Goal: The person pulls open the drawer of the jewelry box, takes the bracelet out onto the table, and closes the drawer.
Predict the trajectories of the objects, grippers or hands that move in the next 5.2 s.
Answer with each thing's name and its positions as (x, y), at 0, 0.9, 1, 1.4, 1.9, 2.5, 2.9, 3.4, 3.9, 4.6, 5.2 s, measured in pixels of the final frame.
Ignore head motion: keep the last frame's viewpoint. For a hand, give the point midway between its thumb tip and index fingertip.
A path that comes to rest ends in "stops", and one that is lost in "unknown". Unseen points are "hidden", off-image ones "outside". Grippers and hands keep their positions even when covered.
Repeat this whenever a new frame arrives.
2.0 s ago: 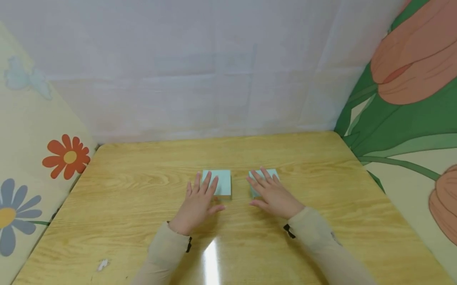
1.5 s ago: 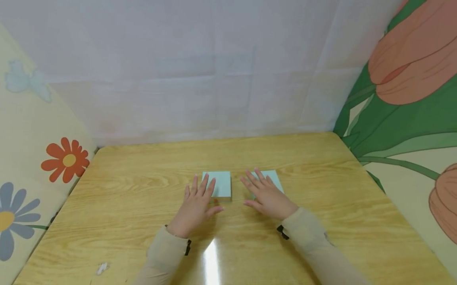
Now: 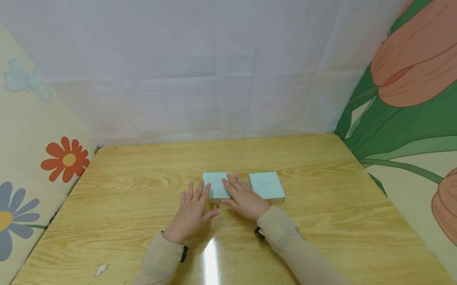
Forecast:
left hand: (216, 199) (214, 200) (214, 200) (212, 201) (208, 201) (203, 203) (209, 207) (215, 208) (218, 207) (221, 206) (223, 207)

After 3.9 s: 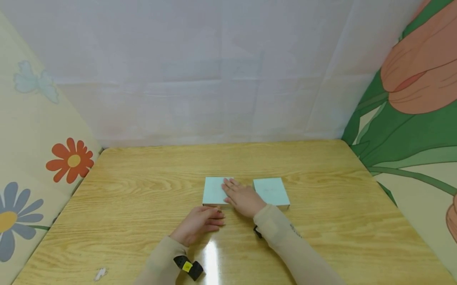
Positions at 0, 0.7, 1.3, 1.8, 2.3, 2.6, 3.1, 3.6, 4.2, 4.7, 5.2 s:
left hand: (221, 212) (224, 211) (226, 212) (226, 216) (224, 219) (226, 219) (226, 218) (225, 220) (225, 221) stops

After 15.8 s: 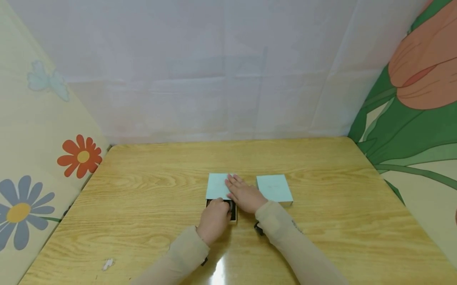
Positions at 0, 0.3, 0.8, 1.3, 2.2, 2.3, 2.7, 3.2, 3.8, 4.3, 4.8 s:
pale pink bangle bracelet: (224, 207) (223, 206) (222, 205) (221, 205) (216, 206) (215, 207) (214, 206) (214, 205) (211, 202) (207, 201) (199, 197)
left hand: (230, 217) (228, 217) (224, 214) (226, 210) (215, 205) (214, 204) (210, 202) (209, 200) (205, 198) (199, 196) (191, 194)

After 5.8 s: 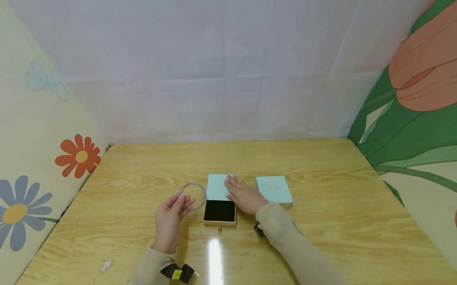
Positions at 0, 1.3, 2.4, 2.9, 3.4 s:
left hand: (184, 195) (181, 197) (180, 199) (183, 205) (182, 208)

